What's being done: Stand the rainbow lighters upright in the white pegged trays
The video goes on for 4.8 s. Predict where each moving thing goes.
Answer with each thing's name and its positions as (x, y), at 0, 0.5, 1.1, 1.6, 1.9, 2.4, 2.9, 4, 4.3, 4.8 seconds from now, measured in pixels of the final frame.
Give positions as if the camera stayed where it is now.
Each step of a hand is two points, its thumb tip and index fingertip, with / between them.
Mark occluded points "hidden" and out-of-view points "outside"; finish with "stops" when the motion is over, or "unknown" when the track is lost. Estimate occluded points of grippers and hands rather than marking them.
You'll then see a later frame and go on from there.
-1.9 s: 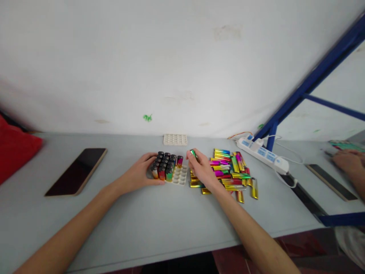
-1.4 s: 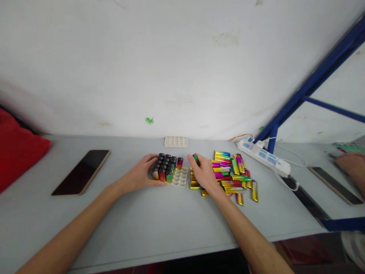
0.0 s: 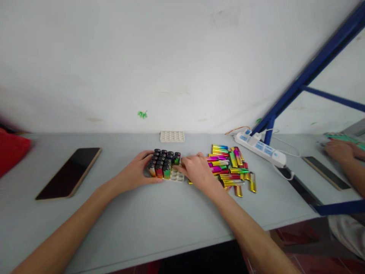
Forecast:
blue and gold lighter: (221, 147) (221, 147) (220, 139) (197, 151) (198, 155) (194, 157) (182, 164) (176, 163) stops
red and gold lighter: hidden hidden hidden hidden (241, 154) (241, 154) (241, 154) (241, 154) (241, 153) (208, 145)
right hand: (172, 166)/(182, 169) (224, 145)/(222, 142) (218, 141)/(216, 138) (196, 140)/(191, 148) (195, 136)/(196, 157) (190, 140)/(192, 161) (176, 161)/(179, 161) (236, 142)/(235, 144) (236, 148)/(235, 149) (199, 135)/(204, 150)

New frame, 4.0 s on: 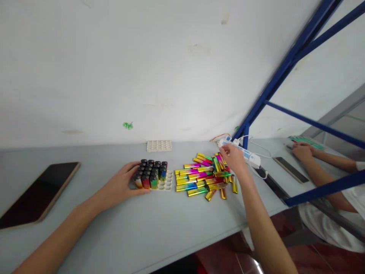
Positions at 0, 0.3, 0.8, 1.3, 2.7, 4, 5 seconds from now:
red and gold lighter: (224, 158) (223, 158) (191, 153) (183, 163) (165, 175) stops
magenta and gold lighter: hidden hidden hidden hidden hidden (183, 167) (174, 175)
left hand: (147, 189)/(147, 170) (149, 189)/(147, 169) (153, 189)/(148, 169) (151, 188)/(146, 169) (152, 185)/(148, 167) (152, 189)/(147, 169) (154, 189)/(149, 169)
right hand: (219, 148)/(218, 150) (220, 154)/(219, 154) (184, 144)/(190, 158) (174, 160)/(180, 171) (171, 168)/(180, 175) (180, 152)/(180, 168) (170, 169)/(174, 172)

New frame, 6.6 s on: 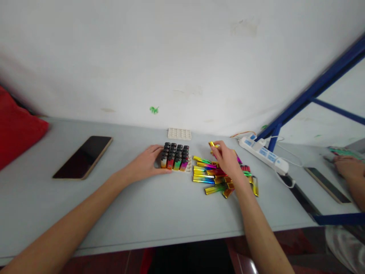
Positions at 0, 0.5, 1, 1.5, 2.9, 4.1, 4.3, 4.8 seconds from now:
magenta and gold lighter: (216, 148) (204, 143) (198, 152) (198, 147) (190, 152) stops
green and gold lighter: hidden hidden hidden hidden (206, 146) (204, 149) (199, 152) (194, 156)
right hand: (211, 147)/(210, 148) (198, 135)/(199, 146) (195, 138)/(198, 157) (198, 138)/(192, 146) (204, 148)/(205, 147) (195, 146)/(198, 155) (193, 149)/(197, 158) (186, 156)/(192, 162)

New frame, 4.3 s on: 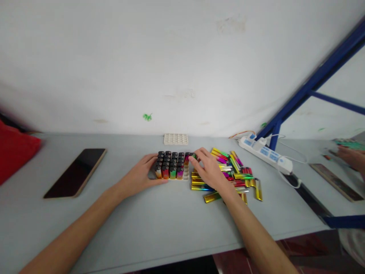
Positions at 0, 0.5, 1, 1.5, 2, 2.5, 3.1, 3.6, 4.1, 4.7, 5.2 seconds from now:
green and gold lighter: (194, 160) (191, 163) (187, 163) (187, 163) (187, 163) (187, 163) (187, 163) (187, 163) (187, 163) hidden hidden
silver and gold lighter: hidden hidden hidden hidden hidden (201, 170) (196, 156) (199, 161) (194, 164) (188, 168) (187, 168)
right hand: (189, 156)/(194, 164) (183, 163)/(190, 168) (184, 165)/(192, 169) (206, 191)/(203, 188) (205, 186)/(202, 182) (206, 171)/(203, 170) (191, 150)/(191, 155) (196, 148)/(201, 165) (190, 159)/(190, 163) (185, 166)/(190, 169) (207, 169)/(207, 167)

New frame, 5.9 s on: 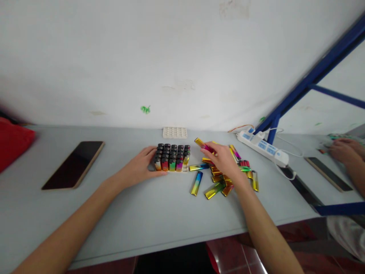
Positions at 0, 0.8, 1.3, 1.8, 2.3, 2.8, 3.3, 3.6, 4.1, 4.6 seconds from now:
magenta and gold lighter: (205, 146) (202, 153) (199, 152) (193, 156) (188, 161) (186, 161) (187, 161) (186, 156) stops
blue and gold lighter: (198, 167) (198, 167) (198, 167) (198, 167) (198, 167) (199, 166) (203, 148) (206, 144) (208, 150) (197, 157)
left hand: (167, 173)/(164, 153) (167, 173)/(164, 153) (167, 173)/(163, 153) (167, 173)/(165, 153) (168, 173)/(166, 153) (167, 173)/(165, 153) (167, 173)/(162, 154) (167, 167)/(162, 151) stops
right hand: (201, 149)/(199, 150) (199, 136)/(200, 158) (199, 136)/(196, 156) (189, 155)/(190, 156) (185, 161)/(190, 163) (204, 169)/(202, 166) (203, 142)/(202, 145) (202, 138)/(201, 147) (198, 146)/(204, 159) (188, 153)/(200, 163)

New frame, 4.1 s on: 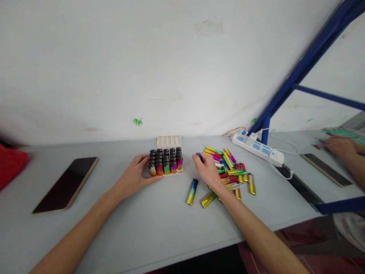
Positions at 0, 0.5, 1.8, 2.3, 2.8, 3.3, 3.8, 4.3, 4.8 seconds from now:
white pegged tray: (167, 168) (167, 168) (167, 169) (166, 165) (176, 150) stops
white pegged tray: (169, 142) (169, 142) (167, 143) (192, 142) (170, 176) (175, 174) (179, 170) stops
blue and gold lighter: (200, 158) (190, 166) (182, 164) (178, 161) (186, 145) stops
green and gold lighter: hidden hidden hidden hidden (215, 151) (214, 149) (199, 138) (191, 150) (190, 158)
left hand: (161, 176)/(156, 160) (162, 177)/(157, 160) (163, 177)/(158, 160) (161, 172)/(155, 155) (171, 151)/(165, 141) (164, 183)/(163, 165) (171, 182)/(167, 165) stops
right hand: (191, 154)/(198, 166) (180, 162)/(194, 171) (182, 148)/(179, 148) (197, 146)/(196, 148) (174, 183)/(176, 183) (212, 148)/(208, 146) (194, 137)/(197, 132) (185, 142)/(187, 151) (183, 155)/(191, 165)

